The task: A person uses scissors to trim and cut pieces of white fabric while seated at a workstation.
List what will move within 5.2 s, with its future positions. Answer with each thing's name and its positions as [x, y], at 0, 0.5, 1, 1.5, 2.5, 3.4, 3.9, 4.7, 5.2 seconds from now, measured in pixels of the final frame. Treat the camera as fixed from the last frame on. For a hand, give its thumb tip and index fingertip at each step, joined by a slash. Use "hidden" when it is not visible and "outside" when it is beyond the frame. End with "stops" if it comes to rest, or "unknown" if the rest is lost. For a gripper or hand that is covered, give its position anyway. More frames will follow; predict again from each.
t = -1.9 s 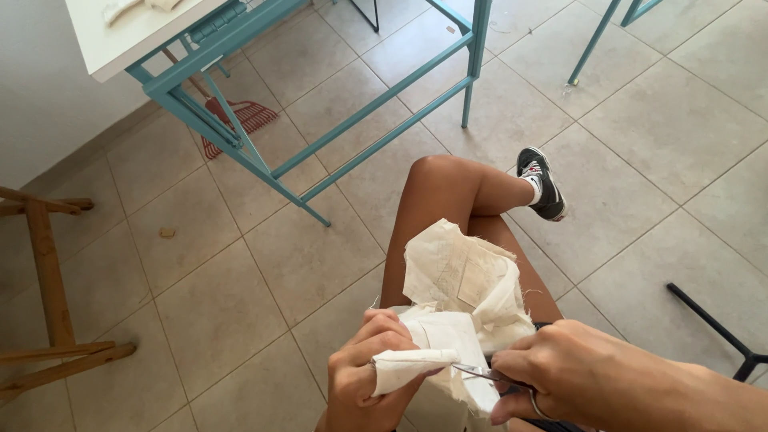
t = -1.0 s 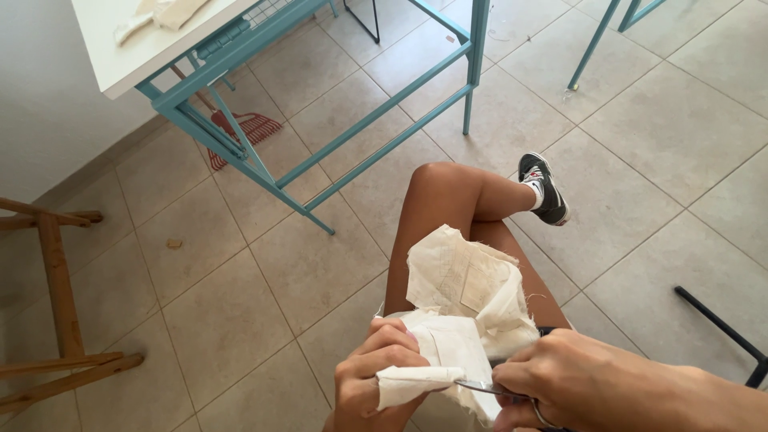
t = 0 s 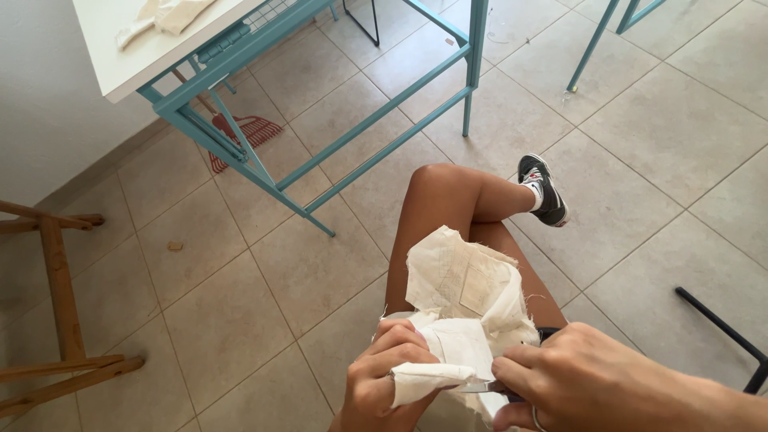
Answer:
small metal scissors: [492, 386] [495, 384] [497, 385] [492, 385] [446, 322] [494, 336] [496, 334] [448, 314] [509, 392]
white fabric piece with pocket: [449, 362] [449, 362] [450, 362] [451, 365] [453, 379] [455, 372] [450, 375] [464, 378] [447, 367]
left hand: [460, 377]/[453, 373] [460, 377]/[448, 373] [451, 373]/[448, 374] [460, 379]/[450, 380] [444, 404]/[430, 379] [446, 386]/[431, 375] [447, 376]/[404, 387] [461, 404]/[438, 397] [453, 373]/[409, 388]
right hand: [496, 415]/[530, 388] [492, 412]/[531, 392] [498, 416]/[535, 395] [490, 412]/[529, 391] [447, 354]/[413, 330] [452, 373]/[449, 343] [457, 359]/[431, 328] [431, 352]/[396, 315] [502, 431]/[521, 394]

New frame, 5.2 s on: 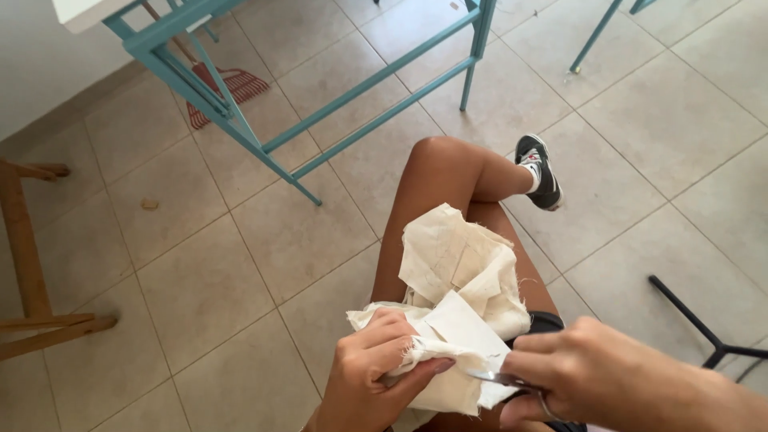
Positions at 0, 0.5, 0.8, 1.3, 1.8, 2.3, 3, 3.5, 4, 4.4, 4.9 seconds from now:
small metal scissors: [506, 379] [500, 374] [491, 367] [490, 366] [486, 375] [528, 354] [505, 342] [498, 318] [526, 348] [481, 382] [478, 376]
white fabric piece with pocket: [449, 354] [447, 353] [447, 351] [449, 350] [449, 352] [457, 353] [448, 367] [442, 352] [437, 339] stops
left hand: [455, 361]/[408, 373] [456, 363]/[419, 370] [461, 369]/[407, 382] [465, 368]/[422, 379] [471, 374]/[438, 380] [465, 394]/[428, 382] [452, 392]/[425, 397] [443, 372]/[436, 373] [432, 355]/[436, 356] [435, 358]/[438, 356] [441, 364]/[443, 361]
right hand: [497, 418]/[518, 382] [492, 403]/[522, 376] [481, 397]/[514, 369] [480, 389]/[519, 369] [473, 410]/[519, 377] [512, 419]/[507, 355] [462, 372]/[464, 359] [456, 342]/[460, 328] [484, 359]/[503, 336] [482, 413]/[512, 393] [473, 406]/[501, 378]

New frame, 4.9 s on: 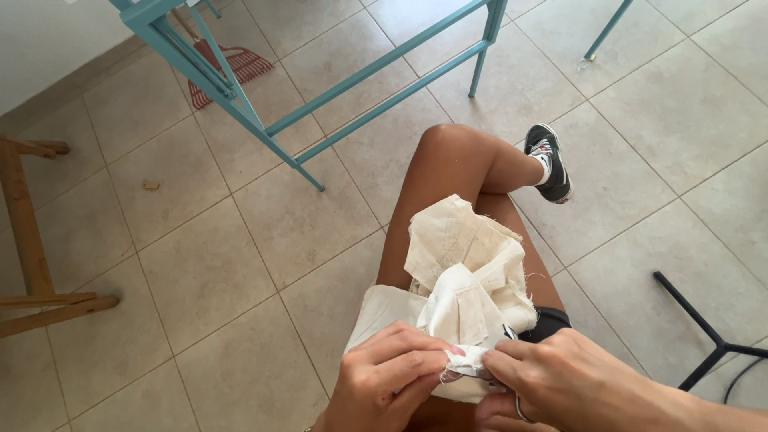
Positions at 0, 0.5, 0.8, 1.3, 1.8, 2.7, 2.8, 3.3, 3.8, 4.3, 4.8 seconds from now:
small metal scissors: [484, 374] [483, 372] [546, 323] [701, 197] outside [707, 212] [555, 251] [590, 269] [557, 229] [535, 156] [546, 117]
white fabric piece with pocket: [451, 338] [452, 337] [462, 342] [494, 346] [601, 352] [478, 298] [448, 285] [409, 270] [434, 276] [452, 223] [482, 193]
left hand: [450, 366]/[451, 363] [456, 371]/[457, 361] [449, 374]/[454, 373] [345, 326]/[346, 339] [455, 217]/[479, 224] [407, 248]/[464, 232] [370, 233]/[441, 217] [298, 231]/[330, 198] [495, 263]/[496, 266] [482, 211]/[489, 216] [473, 198]/[502, 195]
right hand: [478, 404]/[508, 377] [477, 404]/[504, 382] [502, 386]/[478, 307] [638, 201]/[661, 193] outside [633, 280]/[611, 162] [550, 337]/[514, 233] [529, 289]/[538, 279] [513, 263]/[520, 255] [510, 190]/[510, 188] [506, 153]/[508, 146]

